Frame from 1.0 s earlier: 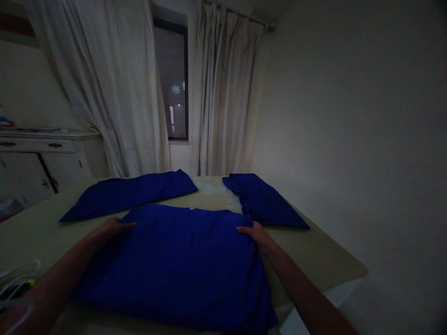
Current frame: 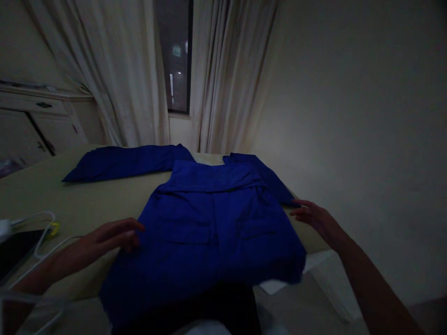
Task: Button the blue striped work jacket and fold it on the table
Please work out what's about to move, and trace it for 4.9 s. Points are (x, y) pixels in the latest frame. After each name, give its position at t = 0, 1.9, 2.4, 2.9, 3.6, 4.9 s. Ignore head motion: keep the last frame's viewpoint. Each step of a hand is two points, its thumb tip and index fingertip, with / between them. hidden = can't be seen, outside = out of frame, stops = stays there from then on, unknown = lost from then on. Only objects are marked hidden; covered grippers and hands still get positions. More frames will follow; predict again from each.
blue work jacket with neon stripes: (210, 228) (212, 211) (214, 208) (210, 208) (216, 214) (215, 212)
right hand: (307, 201)/(288, 201) (273, 182)/(282, 177) (317, 184)/(313, 185) (295, 192)/(296, 193) (263, 189)/(261, 184) (224, 203)/(217, 194)

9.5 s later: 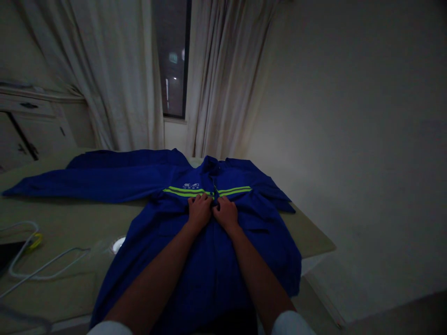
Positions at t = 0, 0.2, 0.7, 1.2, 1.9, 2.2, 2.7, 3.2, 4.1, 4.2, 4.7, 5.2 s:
left hand: (210, 205)/(212, 204) (210, 207)/(213, 205) (209, 205)/(216, 205) (209, 210)/(214, 209) (214, 218)/(212, 221) (213, 218)/(210, 222) (214, 218)/(213, 219) (211, 218)/(210, 221) (204, 220)/(213, 218) (205, 220)/(213, 218) (205, 217)/(214, 217) (213, 215)/(211, 213)
right hand: (217, 206)/(216, 206) (216, 206)/(214, 207) (222, 201)/(220, 201) (216, 222)/(218, 221) (221, 216)/(219, 215) (218, 217)/(216, 217) (221, 217)/(219, 217) (219, 217)/(217, 217) (216, 218)/(216, 219) (216, 219)/(216, 219) (225, 215)/(223, 215) (220, 244)/(229, 241)

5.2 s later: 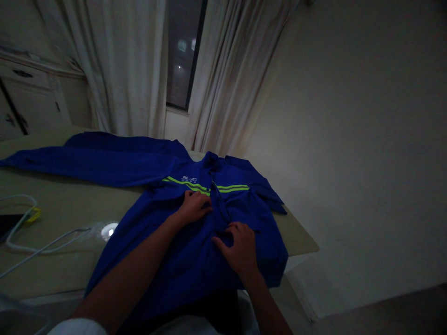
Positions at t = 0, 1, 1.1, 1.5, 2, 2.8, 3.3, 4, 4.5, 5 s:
left hand: (211, 209)/(210, 207) (209, 220)/(208, 223) (209, 218)/(206, 222) (210, 213)/(203, 218) (206, 225)/(206, 221) (202, 234)/(208, 230) (207, 234)/(208, 227) (206, 236)/(207, 233) (211, 240)/(206, 234) (208, 240)/(206, 231)
right hand: (216, 236)/(225, 234) (222, 227)/(213, 218) (220, 227)/(213, 220) (214, 224)/(211, 222) (215, 223)/(212, 222) (215, 229)/(214, 228) (214, 230)/(214, 227) (214, 231)/(214, 229) (214, 232)/(213, 231) (219, 227)/(220, 227)

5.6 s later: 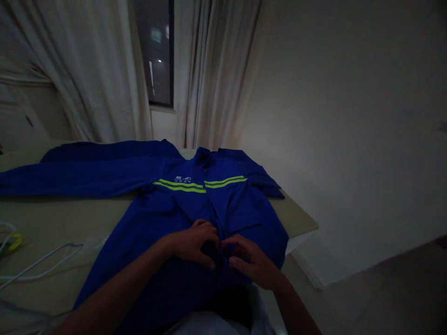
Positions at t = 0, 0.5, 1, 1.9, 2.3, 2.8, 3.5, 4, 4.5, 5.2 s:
blue work jacket with neon stripes: (204, 220) (203, 216) (201, 212) (198, 207) (195, 207) (200, 201) (206, 210) stops
left hand: (212, 259)/(217, 250) (203, 217)/(204, 205) unknown
right hand: (233, 256)/(225, 244) (201, 201)/(204, 190) (202, 197)/(203, 188) (201, 194)/(204, 188) (205, 196)/(205, 187) (200, 202)/(203, 192) (219, 196)/(216, 189) (215, 196)/(213, 187) (220, 194)/(217, 194) (216, 198)/(215, 189)

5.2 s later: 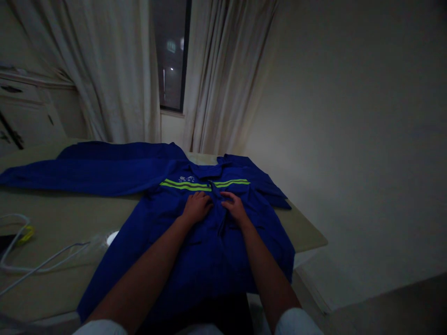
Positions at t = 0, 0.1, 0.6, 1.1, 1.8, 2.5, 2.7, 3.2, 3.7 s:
left hand: (211, 204)/(211, 202) (212, 206)/(213, 202) (215, 212)/(216, 211) (210, 206)/(214, 207) (208, 204)/(211, 203) (209, 199)/(208, 201) stops
right hand: (221, 203)/(220, 194) (223, 202)/(221, 193) (220, 202)/(219, 195) (217, 212)/(214, 201) (212, 202)/(211, 199) (213, 200)/(211, 199) stops

